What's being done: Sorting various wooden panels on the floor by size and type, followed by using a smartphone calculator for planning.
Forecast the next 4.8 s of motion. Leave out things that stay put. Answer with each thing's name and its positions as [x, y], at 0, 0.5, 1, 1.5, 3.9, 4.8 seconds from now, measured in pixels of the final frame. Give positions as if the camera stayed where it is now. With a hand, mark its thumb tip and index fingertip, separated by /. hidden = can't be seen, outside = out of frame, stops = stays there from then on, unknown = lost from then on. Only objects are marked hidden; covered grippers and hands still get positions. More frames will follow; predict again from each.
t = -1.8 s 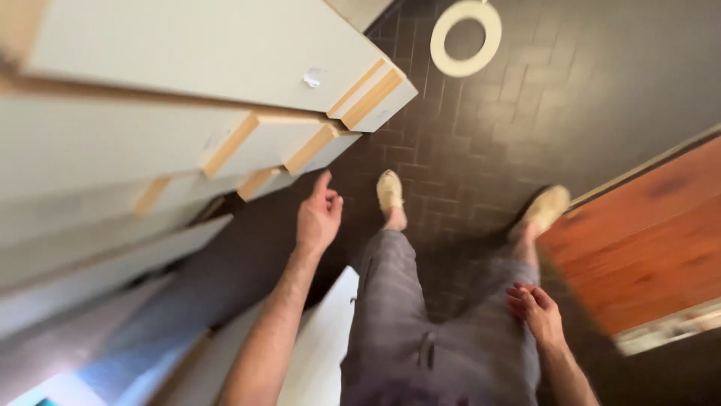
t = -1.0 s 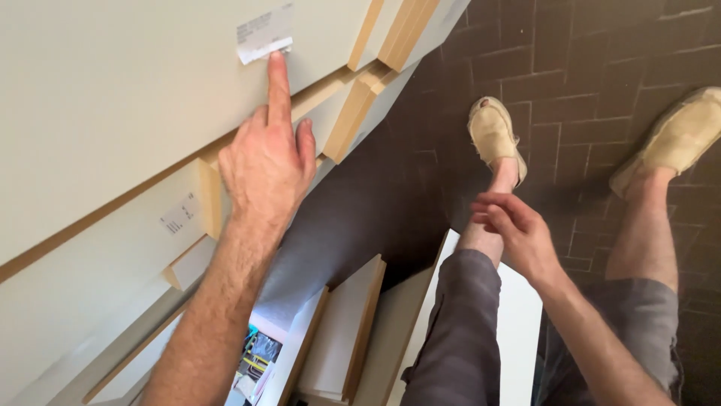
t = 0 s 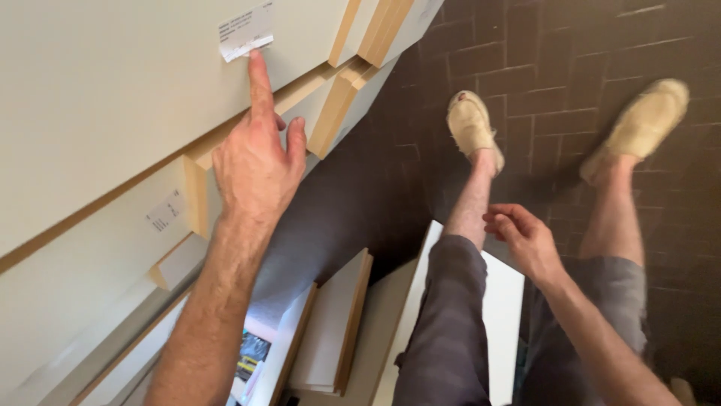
stack of white laminated wooden panels: [124, 85] [124, 85] [124, 85] outside [273, 319] outside
right hand: [500, 216]/[489, 210] [558, 301]/[548, 288] outside unknown

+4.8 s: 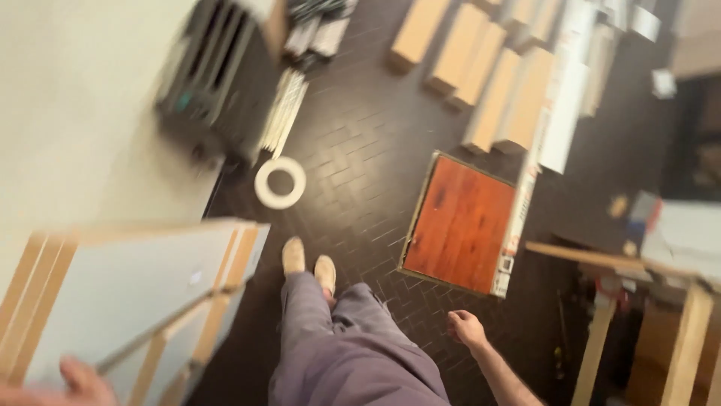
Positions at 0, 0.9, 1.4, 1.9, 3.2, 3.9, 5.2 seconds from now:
smartphone in a clear case: hidden hidden hidden hidden hidden [496, 258] outside
right hand: [450, 313]/[446, 317] [477, 326]/[470, 328] unknown

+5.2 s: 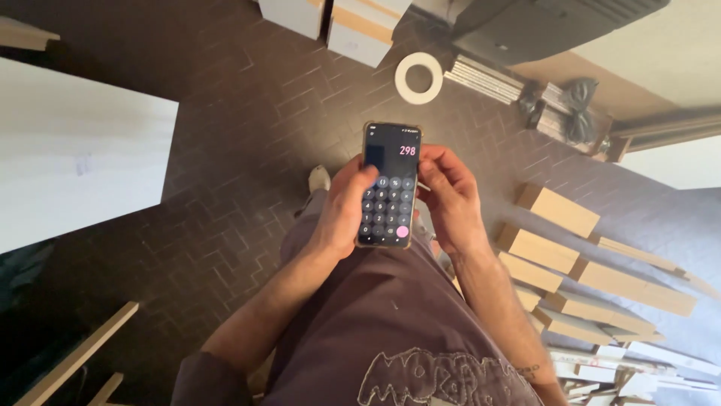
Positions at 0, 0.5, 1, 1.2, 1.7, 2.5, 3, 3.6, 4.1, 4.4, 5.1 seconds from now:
smartphone in a clear case: [389, 185] [339, 190] [340, 196] [344, 201] [352, 205] [347, 209] [354, 211] [351, 221] [347, 230] stops
left hand: [367, 158]/[406, 173] [331, 238]/[337, 178] [328, 246]/[333, 167] [331, 251]/[334, 164] [338, 254]/[337, 165] [332, 264]/[328, 169] [334, 265]/[335, 173] [334, 270]/[336, 182] [342, 244]/[343, 201] [340, 262]/[345, 208] [338, 265]/[342, 205]
right hand: [420, 165]/[409, 158] [369, 199]/[358, 178] [365, 228]/[357, 188] [368, 236]/[362, 192] [368, 235]/[367, 201] [361, 250]/[362, 202] [372, 258]/[369, 204] [367, 260]/[367, 211] [356, 277]/[363, 224] [357, 276]/[365, 224] [358, 269]/[361, 220]

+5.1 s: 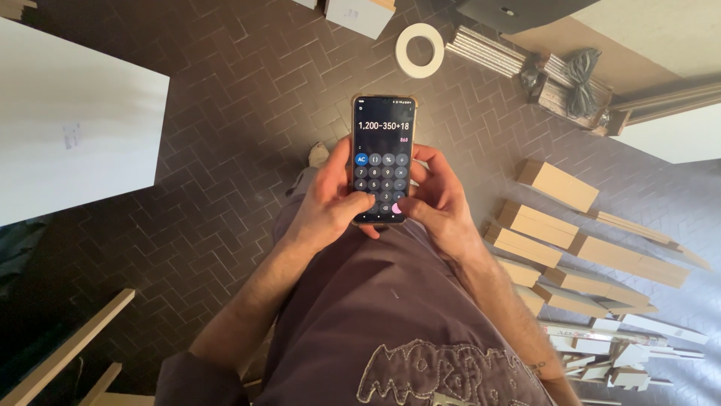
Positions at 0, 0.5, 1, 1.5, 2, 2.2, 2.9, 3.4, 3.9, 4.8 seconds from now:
smartphone in a clear case: [382, 160] [389, 167] [389, 171] [391, 176] [399, 180] [399, 179] [395, 180] [391, 174] stops
left hand: [376, 200]/[378, 135] [380, 207]/[383, 138] [379, 212]/[385, 144] [381, 217]/[387, 150] [384, 220]/[395, 152] [385, 219]/[395, 149] [379, 214]/[389, 150] [380, 205]/[388, 146] stops
right hand: [396, 205]/[398, 152] [414, 181]/[407, 161] [408, 192]/[407, 168] [410, 205]/[409, 170] [412, 197]/[414, 176] [416, 196]/[416, 175] [412, 201]/[410, 173] [408, 201]/[408, 169] stops

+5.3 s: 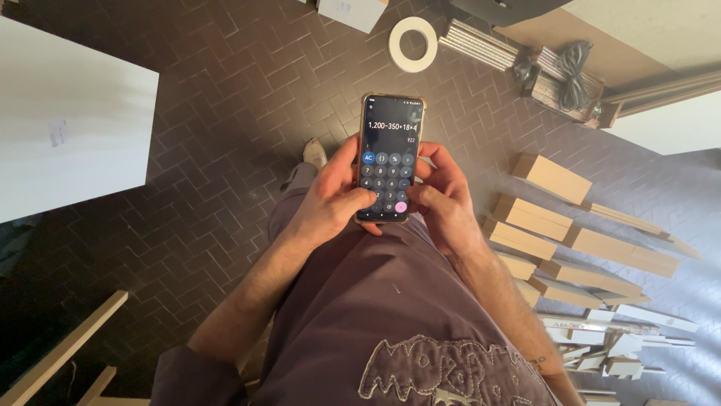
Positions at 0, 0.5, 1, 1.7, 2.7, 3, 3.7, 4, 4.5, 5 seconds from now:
smartphone in a clear case: [389, 158] [386, 156] [386, 155] [388, 150] [381, 140] [379, 139] [376, 139] [376, 138] [375, 133] [371, 124]
left hand: [377, 196]/[384, 131] [373, 195]/[380, 128] [373, 195]/[379, 129] [376, 187]/[385, 126] [374, 179]/[375, 115] [370, 177]/[372, 115] [368, 175]/[371, 116] [367, 174]/[371, 115] [366, 171]/[370, 112] [362, 162]/[364, 101]
right hand: [407, 193]/[405, 153] [406, 193]/[404, 151] [405, 192]/[403, 151] [408, 186]/[404, 146] [402, 191]/[393, 130] [399, 193]/[393, 127] [391, 194]/[390, 122] [396, 193]/[392, 122] [397, 187]/[390, 119] [394, 178]/[385, 111]

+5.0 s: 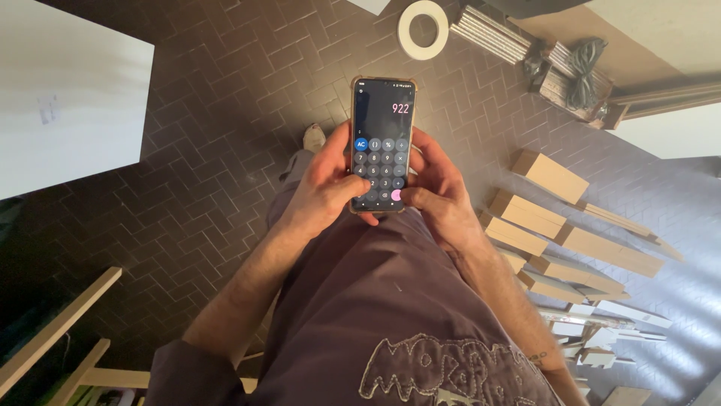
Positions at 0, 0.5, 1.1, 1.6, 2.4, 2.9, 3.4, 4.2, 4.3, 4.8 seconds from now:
smartphone in a clear case: [382, 144] [377, 139] [381, 139] [380, 147] [400, 159] [399, 161] [392, 159] [396, 158] [399, 159] [406, 164]
left hand: [371, 186]/[377, 120] [367, 181]/[372, 115] [370, 181]/[375, 115] [364, 147]/[377, 126] [377, 206]/[394, 147] [377, 201]/[391, 145] [373, 207]/[388, 145] [375, 214]/[391, 138] [378, 216]/[393, 137] [383, 222]/[401, 143]
right hand: [402, 200]/[397, 131] [399, 197]/[391, 127] [401, 196]/[394, 126] [402, 203]/[396, 134] [417, 203]/[411, 146] [411, 207]/[412, 147] [404, 203]/[403, 147] [412, 204]/[408, 147] [418, 206]/[412, 148] [423, 213]/[422, 152]

